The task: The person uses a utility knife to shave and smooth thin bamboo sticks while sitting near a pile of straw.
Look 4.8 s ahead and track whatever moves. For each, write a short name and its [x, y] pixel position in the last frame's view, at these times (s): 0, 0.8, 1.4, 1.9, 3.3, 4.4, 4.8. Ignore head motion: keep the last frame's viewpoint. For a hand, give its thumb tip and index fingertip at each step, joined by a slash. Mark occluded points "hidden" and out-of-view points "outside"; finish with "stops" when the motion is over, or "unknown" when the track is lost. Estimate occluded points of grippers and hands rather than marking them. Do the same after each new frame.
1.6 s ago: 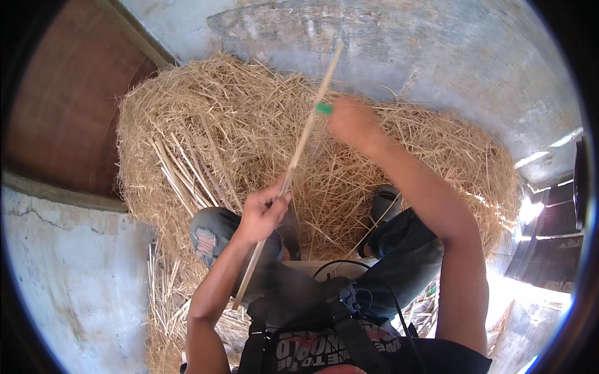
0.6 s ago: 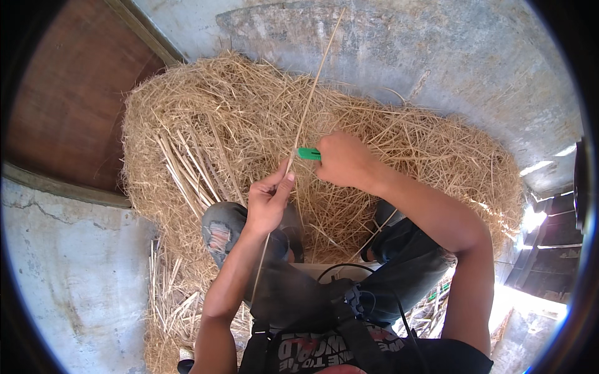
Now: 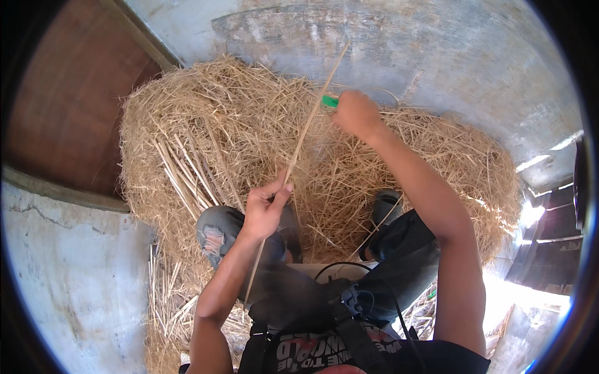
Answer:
long thin bamboo stick: [291, 168] [281, 168] [288, 162] [285, 161] [292, 182] [301, 186] [293, 169]
green utility knife: [335, 104] [433, 85] [327, 137] [310, 148] [404, 85] [402, 82] [408, 81]
left hand: [289, 188]/[287, 169] [271, 198]/[283, 189] [281, 186]/[290, 175] [283, 184]/[283, 165] [281, 211]/[282, 194] [284, 220]/[289, 202] [279, 204]/[288, 189]
right hand: [342, 114]/[346, 115] [429, 93]/[434, 96] [334, 147]/[339, 145] [321, 154]/[324, 151] [400, 95]/[404, 100] [391, 88]/[405, 95] [405, 91]/[409, 93]

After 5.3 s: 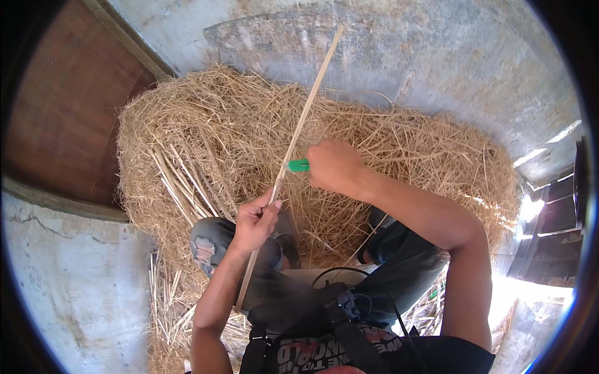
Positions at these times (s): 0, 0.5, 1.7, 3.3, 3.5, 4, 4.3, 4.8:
long thin bamboo stick: [283, 172] [300, 190] [275, 178] [285, 184] [274, 186] [257, 184] [270, 184] [281, 188]
green utility knife: [306, 165] [392, 80] [296, 174] [343, 124] [322, 152] [294, 191] [290, 185] [317, 123]
left hand: [279, 204]/[283, 187] [287, 223]/[289, 205] [275, 196]/[290, 197] [278, 219]/[285, 210] [268, 213]/[283, 209] [250, 200]/[271, 201] [265, 199]/[285, 204] [276, 215]/[293, 218]
right hand: [321, 171]/[324, 167] [392, 92]/[397, 93] [308, 180]/[310, 178] [338, 127]/[317, 108] [322, 156]/[292, 137] [294, 198]/[291, 189] [298, 192]/[305, 188] [322, 138]/[328, 139]

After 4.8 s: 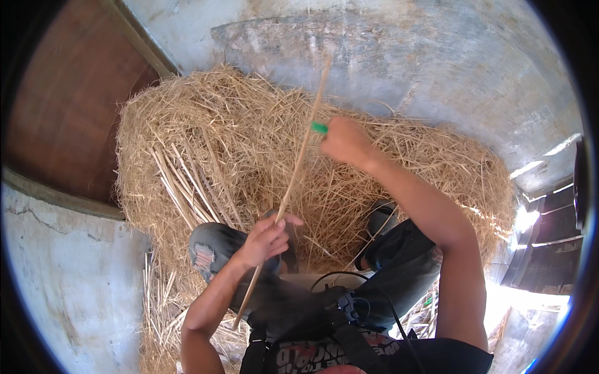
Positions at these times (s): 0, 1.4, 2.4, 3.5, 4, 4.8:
long thin bamboo stick: [288, 194] [285, 171] [272, 165] [267, 186] [309, 175] [289, 179]
green utility knife: [326, 130] [366, 128] [317, 170] [338, 143] [369, 111] [305, 166]
left hand: [282, 220]/[299, 224] [277, 200]/[291, 188] [268, 190]/[280, 183] [291, 219]/[298, 202] [283, 237]/[284, 214] [290, 193]/[298, 188]
right hand: [329, 145]/[336, 146] [358, 132]/[365, 132] [310, 177]/[322, 178] [315, 123]/[318, 143] [344, 94]/[342, 109] [317, 170]/[320, 169]

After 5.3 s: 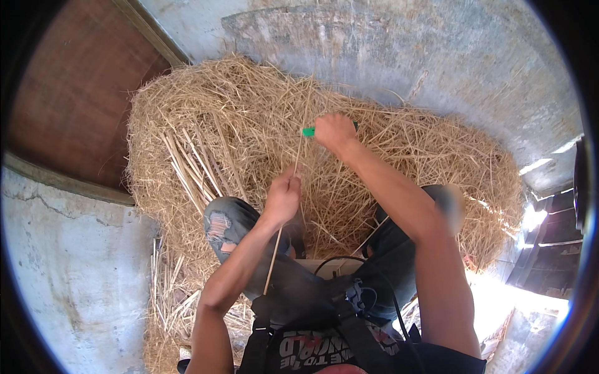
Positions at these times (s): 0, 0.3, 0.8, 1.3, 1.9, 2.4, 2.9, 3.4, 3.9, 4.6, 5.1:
long thin bamboo stick: [297, 166] [302, 173] [292, 162] [291, 163] [304, 171] [315, 182] [290, 174] [300, 172] [308, 183] [309, 177] [338, 189]
green utility knife: [315, 132] [343, 102] [311, 140] [306, 159] [338, 112] [395, 86] [417, 94] [322, 152] [419, 97] [399, 105] [401, 123]
left hand: [301, 177]/[305, 169] [303, 184]/[308, 173] [295, 182]/[293, 167] [296, 181]/[292, 165] [305, 194]/[304, 174] [300, 216]/[307, 196] [281, 202]/[294, 193] [295, 198]/[303, 186] [293, 220]/[298, 205] [285, 230]/[292, 213] [314, 233]/[321, 212]
right hand: [327, 128]/[331, 132] [346, 113]/[350, 112] [320, 145]/[323, 144] [315, 163]/[318, 161] [345, 118]/[346, 120] [400, 91]/[400, 94] [416, 106]/[419, 108] [333, 159]/[336, 157] [420, 102]/[424, 103] [388, 102]/[391, 104] [380, 115]/[386, 130]

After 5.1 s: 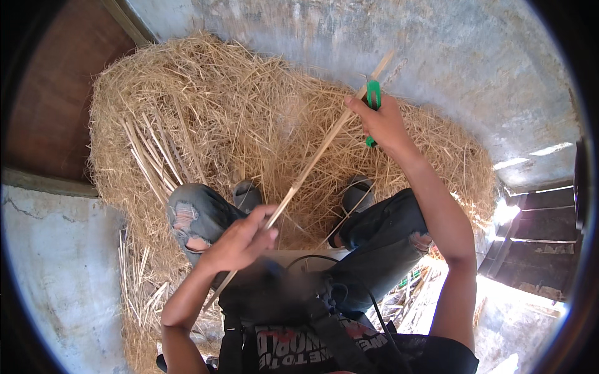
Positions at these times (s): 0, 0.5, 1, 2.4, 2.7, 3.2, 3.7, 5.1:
long thin bamboo stick: [299, 181] [290, 177] [291, 178] [278, 159] [273, 156] [279, 167] [276, 160] [280, 162]
green utility knife: [373, 110] [358, 112] [375, 88] [307, 145] [311, 146] [312, 143] [327, 122] [320, 126]
left hand: [274, 229]/[280, 206] [276, 207]/[279, 183] [276, 210]/[281, 185] [264, 196]/[270, 171] [262, 192]/[265, 166] [273, 196]/[270, 170] [264, 192]/[265, 173] [267, 192]/[279, 177]
right hand: [349, 100]/[356, 116] [344, 115]/[357, 124] [369, 92]/[377, 104] [306, 152]/[320, 154] [300, 157]/[321, 161] [297, 161]/[308, 159] [313, 131]/[330, 135] [322, 141]/[324, 134]

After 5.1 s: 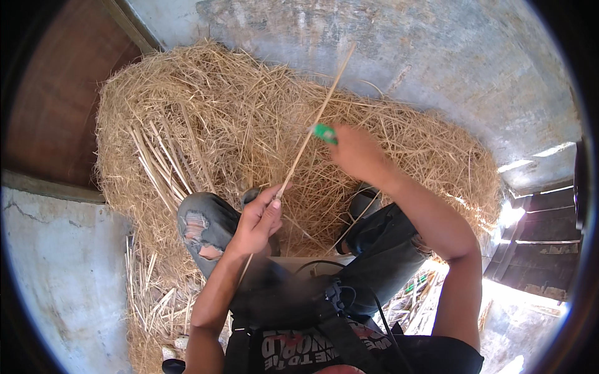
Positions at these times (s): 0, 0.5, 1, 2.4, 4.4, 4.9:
long thin bamboo stick: [291, 171] [289, 170] [290, 173] [285, 172] [280, 168] [279, 183]
green utility knife: [329, 136] [307, 178] [312, 167] [315, 148] [301, 174] [298, 181]
left hand: [278, 201]/[289, 186] [277, 199]/[288, 185] [284, 203]/[284, 179] [280, 201]/[282, 183] [278, 192]/[280, 173] [279, 200]/[281, 181]
right hand: [332, 150]/[333, 143] [311, 186]/[314, 178] [296, 185]/[307, 182] [319, 155]/[323, 146] [305, 181]/[314, 175] [306, 183]/[315, 177]

